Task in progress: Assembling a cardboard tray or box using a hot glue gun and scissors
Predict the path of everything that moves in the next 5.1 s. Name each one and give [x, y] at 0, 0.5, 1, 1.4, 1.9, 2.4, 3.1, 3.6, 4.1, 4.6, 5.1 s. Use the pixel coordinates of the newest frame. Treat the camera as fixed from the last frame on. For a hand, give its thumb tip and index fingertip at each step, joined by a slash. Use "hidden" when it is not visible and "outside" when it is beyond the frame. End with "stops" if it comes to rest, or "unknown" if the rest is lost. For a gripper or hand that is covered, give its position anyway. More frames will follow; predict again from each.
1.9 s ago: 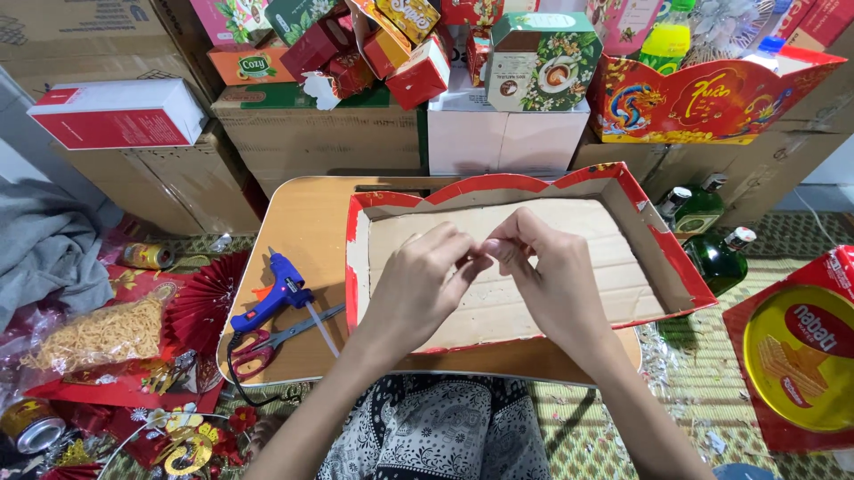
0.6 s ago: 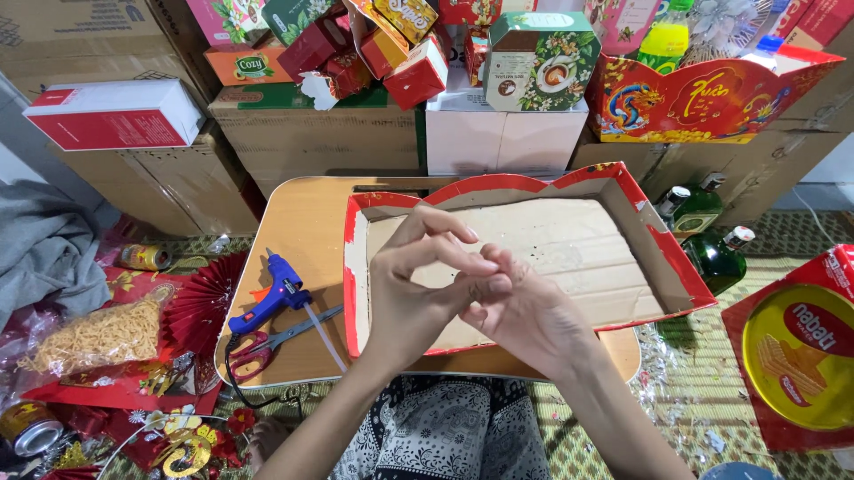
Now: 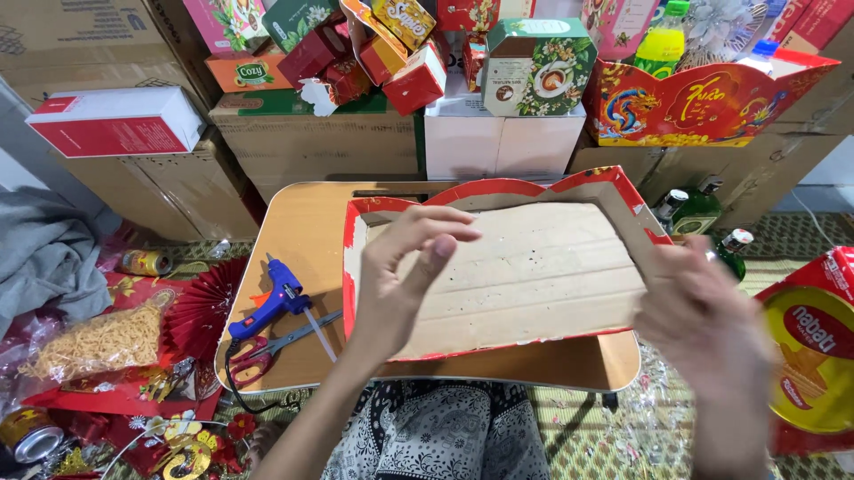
red cardboard tray: [518, 271] [518, 271] [518, 271] [519, 279] [519, 272] [509, 308] [489, 329] [491, 327] [499, 326] [499, 296] [492, 265]
left hand: [455, 242]/[476, 242] [425, 240]/[404, 240] [410, 251]/[406, 240] [322, 293]/[348, 306] [442, 428]/[406, 388] [401, 336]/[376, 308] [417, 229]/[439, 246] [264, 330]/[264, 327] [328, 405]/[308, 380] [317, 268]/[326, 242] [350, 153]/[377, 145]
right hand: [692, 271]/[697, 285] [768, 371]/[786, 383] [743, 326]/[744, 334] [667, 170]/[634, 174] [619, 163]/[582, 188] [612, 199]/[571, 242] [615, 363]/[620, 394] [649, 160]/[634, 170] [616, 165]/[569, 185] [685, 244]/[644, 232] [651, 363]/[646, 283]

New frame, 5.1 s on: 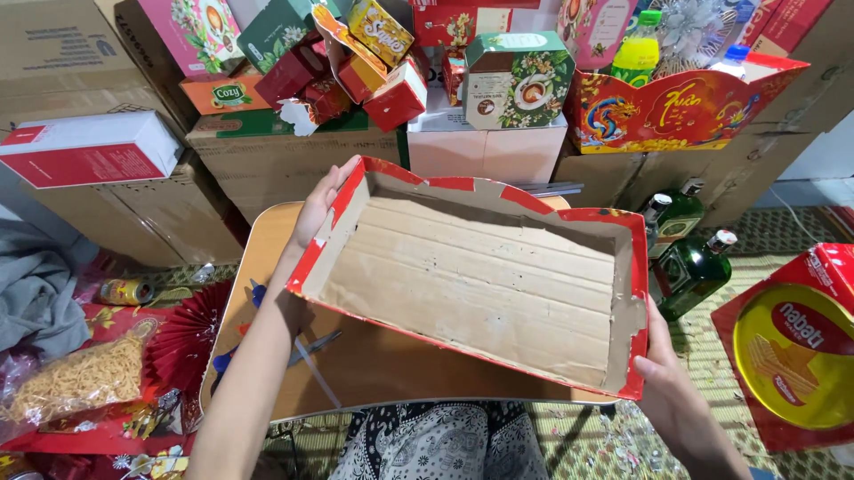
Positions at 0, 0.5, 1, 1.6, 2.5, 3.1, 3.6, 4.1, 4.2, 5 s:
blue hot glue gun: [256, 309] [256, 309] [267, 318] [290, 240] [569, 272] [571, 268] [570, 273] [559, 282] [533, 272] [239, 316]
left hand: [332, 173]/[360, 162] [301, 238]/[298, 220] [232, 361]/[235, 326] [272, 273]/[308, 235] [573, 267]/[559, 313] [575, 261]/[557, 305] [579, 279]/[552, 314] [563, 289]/[540, 323] [529, 278]/[520, 306] [240, 345]/[223, 324]
right hand: [640, 367]/[630, 287] [631, 347]/[634, 292] [650, 325]/[640, 282] [659, 298]/[657, 256] [628, 301]/[640, 252] [635, 302]/[640, 249] [632, 301]/[637, 250] [632, 301]/[638, 252] stops

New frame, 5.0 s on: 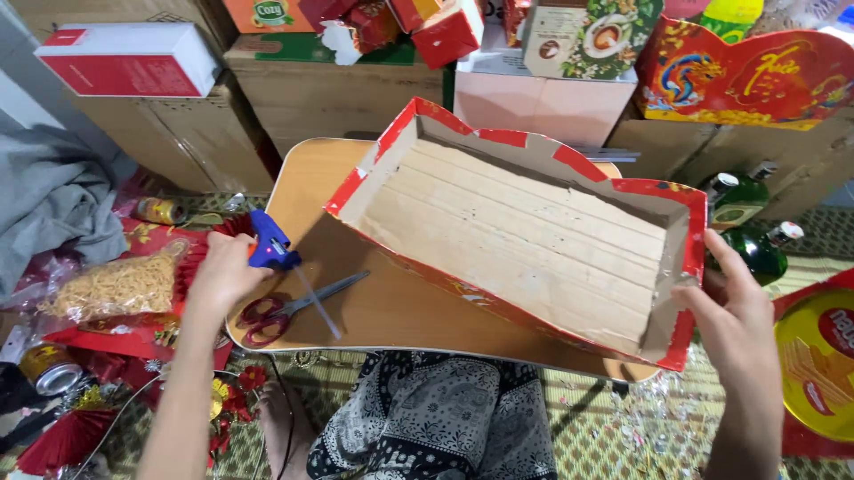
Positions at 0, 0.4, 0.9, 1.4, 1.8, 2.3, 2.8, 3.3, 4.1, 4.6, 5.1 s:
red cardboard tray: [523, 236] [527, 239] [529, 250] [522, 258] [515, 252] [528, 225] [514, 227] [508, 225] [505, 227] stops
left hand: [268, 275]/[253, 253] [277, 280]/[255, 264] [234, 282]/[241, 278] [242, 274]/[228, 265] [345, 234]/[342, 224] [362, 253]/[343, 211] [389, 254]/[333, 216] [384, 260]/[343, 231] [375, 271]/[355, 248] [360, 280]/[360, 253] [353, 275]/[359, 257]
right hand: [681, 295]/[702, 234] [696, 252]/[691, 190] [691, 238]/[676, 181] [695, 235]/[679, 185] [687, 238]/[677, 223] [708, 248]/[725, 196] [643, 266]/[674, 254] [617, 283]/[654, 259] [645, 293]/[645, 273] [656, 301]/[652, 279] [653, 298]/[652, 283]

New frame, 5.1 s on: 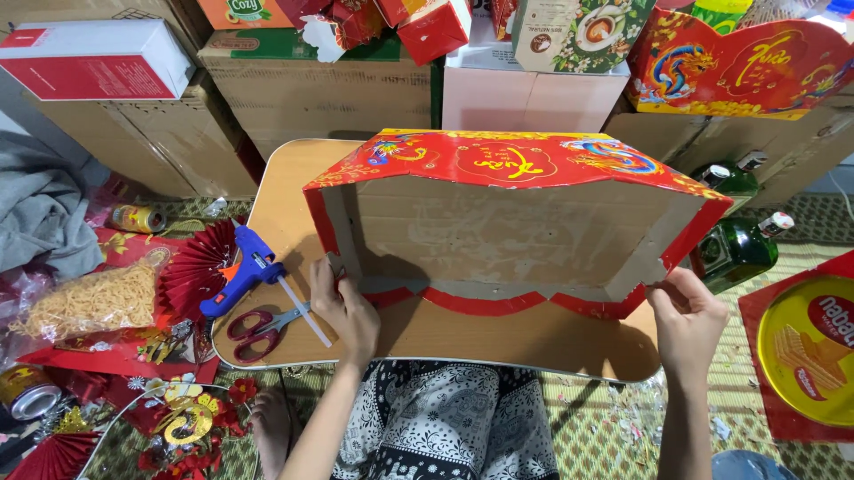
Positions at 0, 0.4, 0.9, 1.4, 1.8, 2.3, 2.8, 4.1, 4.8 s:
right hand: [656, 292]/[654, 276] [654, 289]/[653, 274] [656, 289]/[655, 273] [642, 293]/[651, 267] stops

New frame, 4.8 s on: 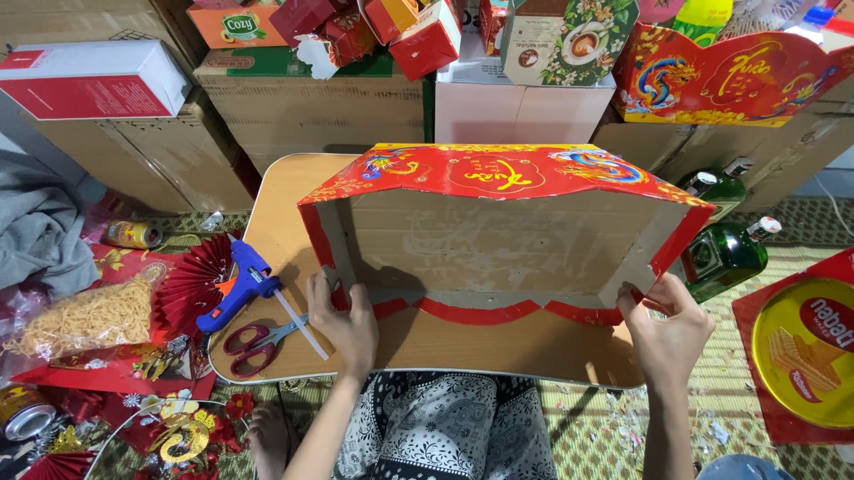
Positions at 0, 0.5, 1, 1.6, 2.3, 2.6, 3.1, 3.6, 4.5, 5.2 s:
red cardboard tray: [496, 237] [481, 240] [479, 240] [504, 263] [507, 280] [502, 270] [513, 266] [527, 301] [468, 307] [473, 302]
left hand: [355, 290]/[348, 268] [351, 290]/[346, 271] [352, 288]/[344, 267] [338, 283]/[337, 291] [323, 271]/[332, 317] [299, 265]/[312, 294] [332, 417]/[337, 399] [428, 365]/[397, 313] [353, 219]/[358, 207] [245, 317]/[235, 282]
right hand: [626, 299]/[639, 278] [622, 297]/[639, 266] [620, 294]/[631, 272] [687, 269]/[696, 252] [664, 239]/[672, 245] [671, 214]/[694, 262] [682, 120]/[604, 153] [789, 216]/[676, 240] [634, 246]/[634, 232] [510, 146]/[493, 125]

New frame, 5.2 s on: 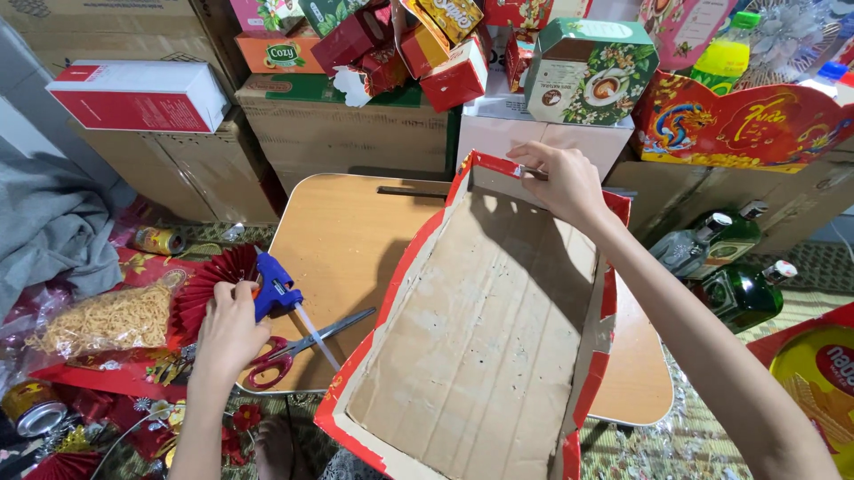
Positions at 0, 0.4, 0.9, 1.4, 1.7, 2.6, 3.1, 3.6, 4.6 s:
blue hot glue gun: [272, 288] [272, 275] [400, 218] [489, 218] [495, 211] [483, 210] [460, 212] [457, 215] [474, 215]
left hand: [260, 326]/[254, 291] [257, 299]/[248, 275] [387, 245]/[390, 211] [454, 231]/[468, 204] [461, 223]/[477, 197] [441, 219]/[459, 196] [428, 235]/[430, 202] [428, 238]/[425, 204] [449, 239]/[448, 201]
right hand: [527, 178]/[512, 157] [516, 172]/[513, 169] [523, 165]/[521, 162] [519, 162]/[516, 161] [519, 164]/[516, 162] [514, 164]/[514, 163] [513, 179]/[511, 169] [516, 182]/[513, 170] [552, 174]/[540, 161]

